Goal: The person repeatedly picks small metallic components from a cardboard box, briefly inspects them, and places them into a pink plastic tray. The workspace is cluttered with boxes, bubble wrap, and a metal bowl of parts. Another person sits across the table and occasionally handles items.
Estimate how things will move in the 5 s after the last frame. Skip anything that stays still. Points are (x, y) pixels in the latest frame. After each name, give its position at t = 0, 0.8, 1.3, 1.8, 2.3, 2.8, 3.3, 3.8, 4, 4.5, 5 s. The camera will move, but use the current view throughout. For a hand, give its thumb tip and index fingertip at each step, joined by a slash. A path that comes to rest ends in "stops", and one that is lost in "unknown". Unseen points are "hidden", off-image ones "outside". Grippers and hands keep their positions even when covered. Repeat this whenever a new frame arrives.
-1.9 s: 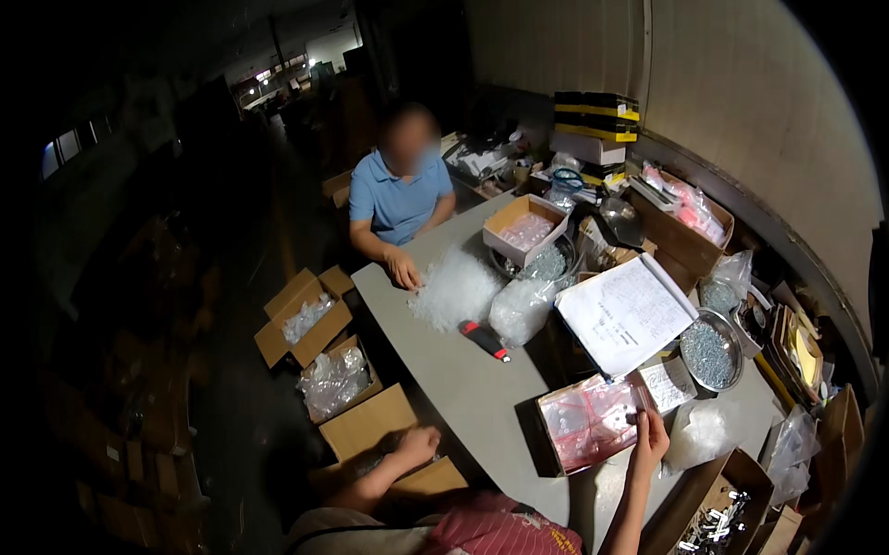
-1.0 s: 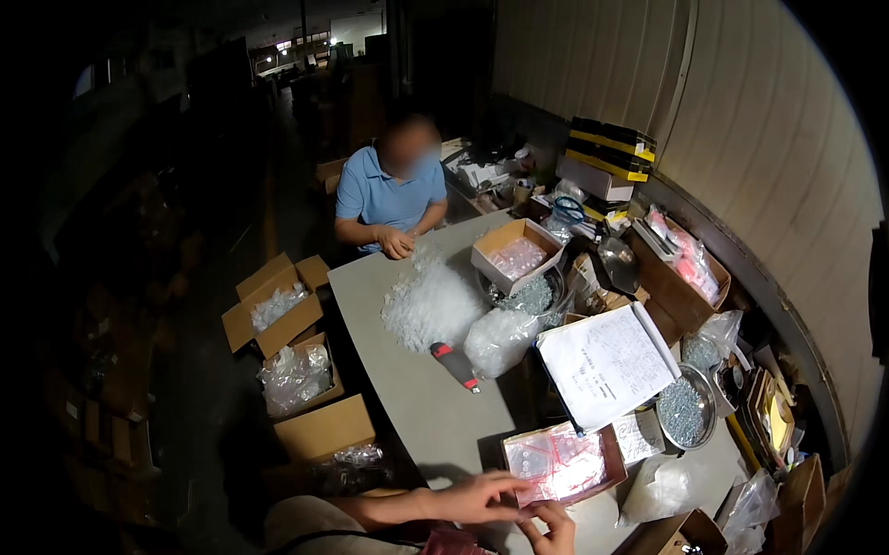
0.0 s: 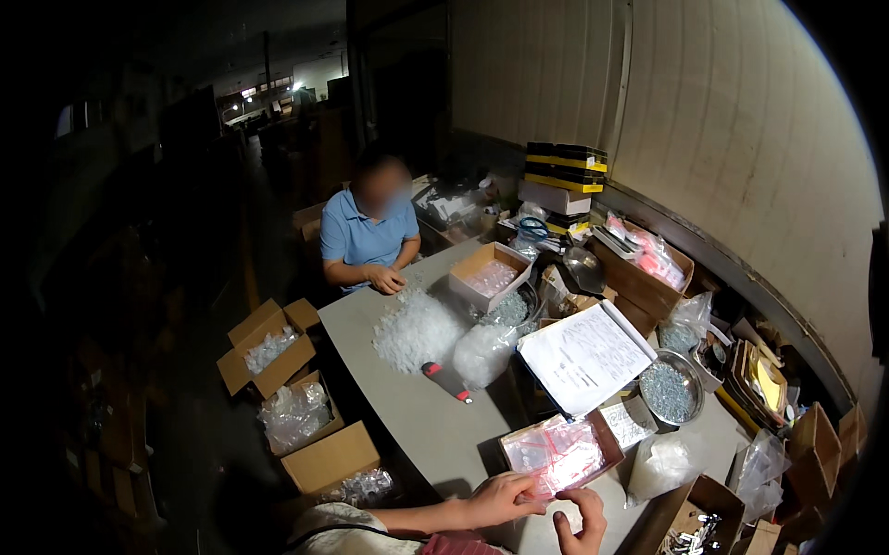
small clear zip bag: (539, 499) (540, 527) (531, 537) (538, 540) (534, 537) (554, 535) (560, 536) (541, 527) (535, 526) (530, 515) (549, 525)
small metal bracket: hidden hidden hidden (693, 515) (696, 514) (699, 513) (626, 527) (538, 529) (532, 527) (527, 516) (544, 527)
left hand: (541, 507)/(530, 494) (539, 523)/(551, 515) (538, 533)/(542, 533) (537, 548)/(541, 541) (540, 546)/(542, 539) (558, 547)/(559, 538) (555, 541)/(567, 532) (550, 539)/(548, 529) (546, 537)/(544, 528) (545, 523)/(543, 513) (555, 532)/(556, 521)
right hand: (555, 514)/(560, 496) (532, 546)/(534, 528) (643, 532)/(650, 517) (680, 526)/(686, 528) (683, 516)/(690, 506) (710, 515)/(706, 515) (553, 554)/(550, 542) (583, 483)/(587, 473) (588, 473)/(596, 466) (563, 520)/(571, 517) (564, 528)/(570, 520)

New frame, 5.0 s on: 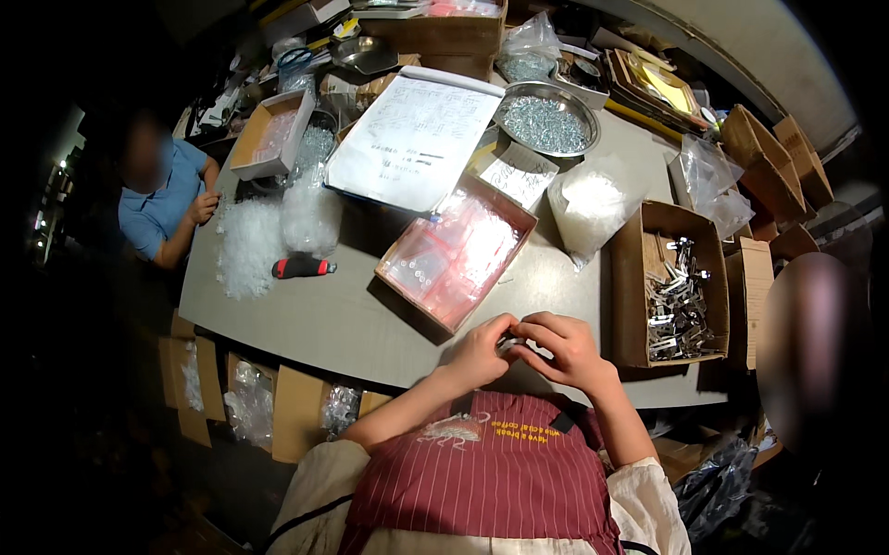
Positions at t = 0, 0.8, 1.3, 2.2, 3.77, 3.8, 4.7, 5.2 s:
small clear zip bag: (507, 344) (512, 315) (498, 331) (379, 363) (382, 411) (381, 406) hidden hidden
small metal bracket: (506, 347) hidden hidden (390, 370) hidden hidden hidden hidden
left hand: (521, 345)/(514, 332) (495, 318)/(497, 308) (496, 326)/(493, 322) (347, 349)/(365, 345) (391, 419)/(384, 418) (387, 413)/(382, 412) (489, 304)/(489, 301) (498, 308)/(485, 305)
right hand: (524, 341)/(525, 330) (535, 321)/(533, 311) (509, 331)/(514, 322) (470, 286)/(467, 272) (463, 268)/(465, 230) (463, 270)/(465, 233) (510, 297)/(514, 292) (515, 318)/(513, 287)

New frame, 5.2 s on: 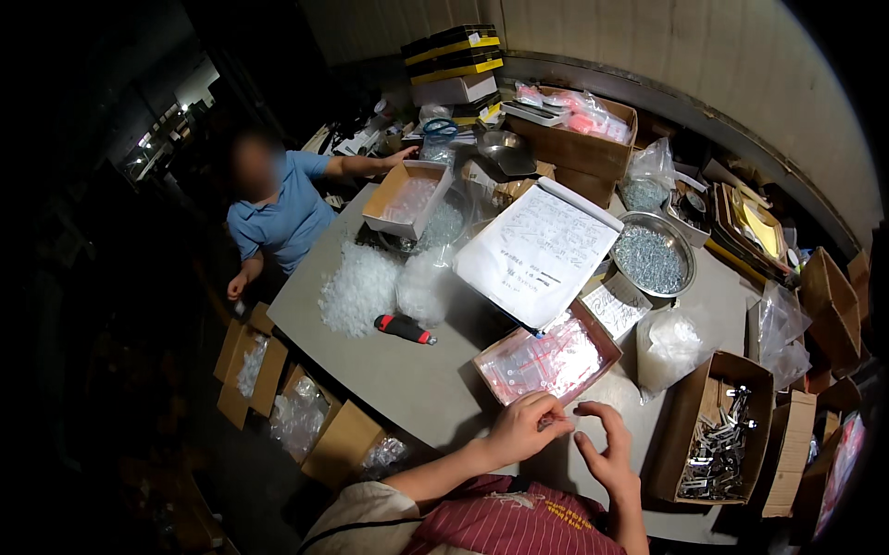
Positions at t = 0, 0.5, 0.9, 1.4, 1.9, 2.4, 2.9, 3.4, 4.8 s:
small clear zip bag: (567, 419) (558, 433) (579, 440) (570, 449) (572, 443) (578, 444) (591, 437) (577, 439) (535, 443)
left hand: (568, 423)/(558, 417) (554, 433)/(570, 404) (577, 451)/(578, 439) (569, 455)/(572, 447) (580, 450)/(583, 441) (591, 451)/(592, 440) (605, 443)/(607, 429) (594, 450)/(595, 441) (548, 445)/(552, 436)
right hand: (579, 435)/(586, 409) (572, 484)/(558, 446) (693, 343)/(695, 331) (679, 334)/(679, 324) (704, 328)/(702, 314) (717, 335)/(712, 323) (637, 439)/(622, 413) unknown

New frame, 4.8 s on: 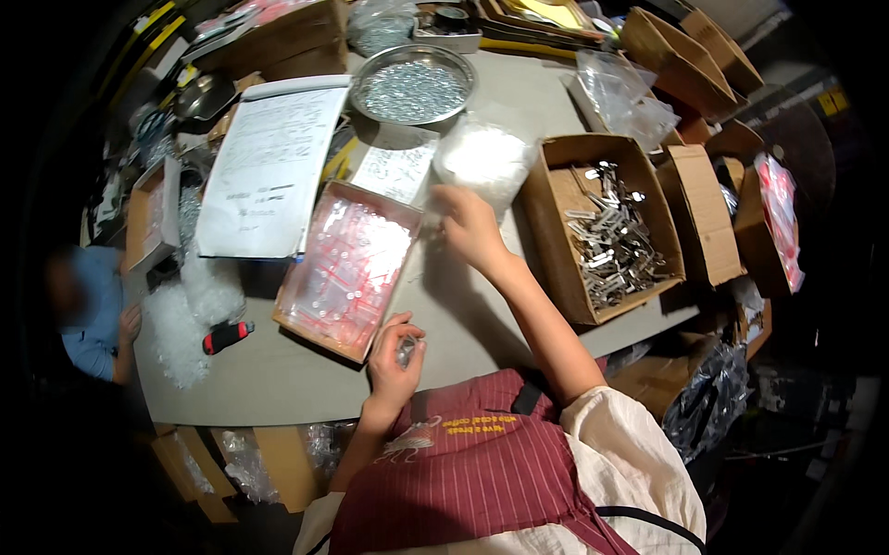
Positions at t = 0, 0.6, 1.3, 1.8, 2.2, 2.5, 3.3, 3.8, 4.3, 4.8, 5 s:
small clear zip bag: (406, 351) (427, 324) (427, 336) (428, 339) (431, 338) (429, 341) (430, 327) (435, 325) (436, 334) stops
handful of white wall plugs: hidden hidden hidden hidden hidden (480, 146) (451, 250) (447, 260) stops
round metal bowl of screws: (413, 87) (413, 87) (413, 87) (413, 87) (413, 87) (413, 87) (413, 87) (413, 87) (412, 95) (408, 96) (394, 97)
left hand: (421, 344)/(415, 333) (439, 329)/(428, 312) (442, 333)/(436, 325) (442, 334)/(439, 328) (445, 334)/(441, 328) (446, 337)/(438, 327) (443, 325)/(440, 318) (443, 319)/(443, 313) (446, 326)/(447, 316) stops
right hand: (442, 213)/(434, 192) (453, 311)/(436, 296) (483, 164)/(467, 134) (477, 155)/(467, 129) (482, 159)/(469, 141) (471, 152)/(472, 134) (457, 262)/(455, 246) (492, 111)/(487, 107) (471, 115)/(475, 113) (460, 111)/(467, 105) (442, 118)/(452, 107)

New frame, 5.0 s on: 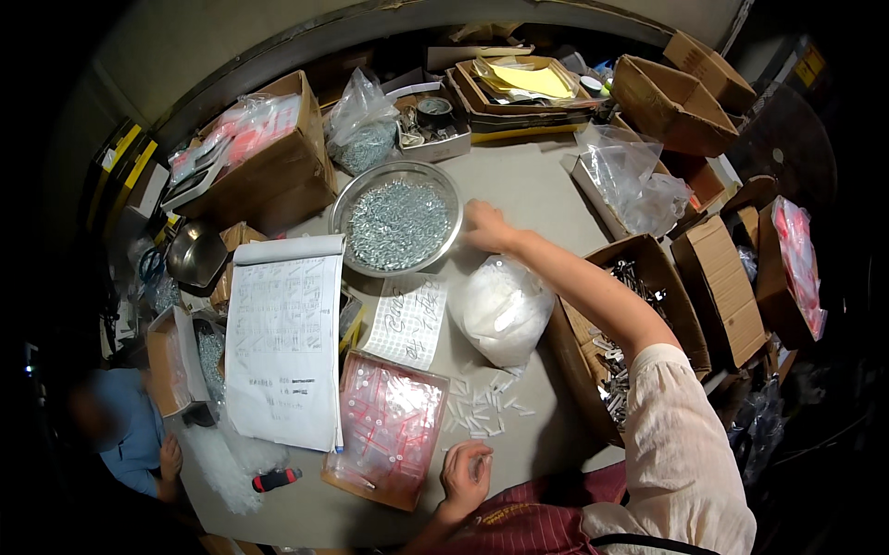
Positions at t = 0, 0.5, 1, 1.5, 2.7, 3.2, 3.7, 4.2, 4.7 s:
small clear zip bag: (475, 466) (467, 465) (459, 467) (456, 465) (452, 480) (475, 486) (471, 481) (475, 479) (467, 474)
small metal bracket: hidden hidden hidden hidden hidden hidden hidden (620, 266) (590, 283)
round metal bowl of screws: (397, 219) (378, 228) (378, 228) (389, 217) (386, 227) stops
left hand: (486, 457)/(485, 450) (479, 455)/(474, 451) (466, 460)/(465, 454) (465, 455)/(462, 450) (434, 468)/(453, 453) (491, 479)/(484, 473) (486, 477)/(481, 472) (489, 473)/(485, 468) (481, 468)/(478, 464)
right hand: (452, 238)/(460, 221) (460, 216)/(469, 219) (464, 286)/(450, 273) (443, 268)/(429, 265) (536, 396)/(513, 384) (626, 322)/(624, 306) (598, 285)/(604, 275) (614, 298)/(615, 290) (599, 281)/(603, 275)

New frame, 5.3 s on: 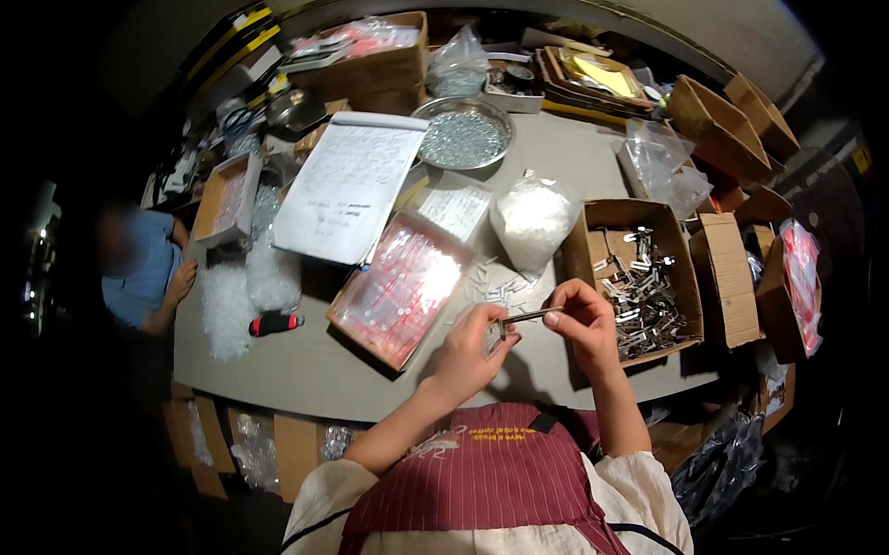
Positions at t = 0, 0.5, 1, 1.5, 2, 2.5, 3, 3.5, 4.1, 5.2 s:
small clear zip bag: (496, 334) (487, 347) (482, 340) (478, 336) (389, 355) hidden hidden hidden hidden hidden
small metal bracket: (529, 316) (490, 349) (489, 354) (482, 351) (386, 365) hidden hidden hidden hidden hidden
small clear zip bag: hidden hidden hidden hidden hidden (408, 293) (412, 268) (403, 369) (427, 385) (482, 359)
left hand: (512, 337)/(501, 321) (508, 357)/(502, 343) (470, 307)/(473, 305) (469, 314)/(468, 313) (366, 337)/(373, 336) (325, 406)/(332, 416) (342, 457)/(337, 459) (371, 369)/(371, 356) (417, 376)/(424, 367) (476, 364)/(476, 350)
right hand: (547, 318)/(558, 309) (510, 357)/(504, 337) (502, 326)/(505, 314) (480, 326)/(485, 320) (411, 370)/(413, 363) (409, 292)/(421, 291) (422, 267)/(431, 266) (429, 360)/(421, 356) (529, 312)/(535, 309) (503, 359)/(500, 343)

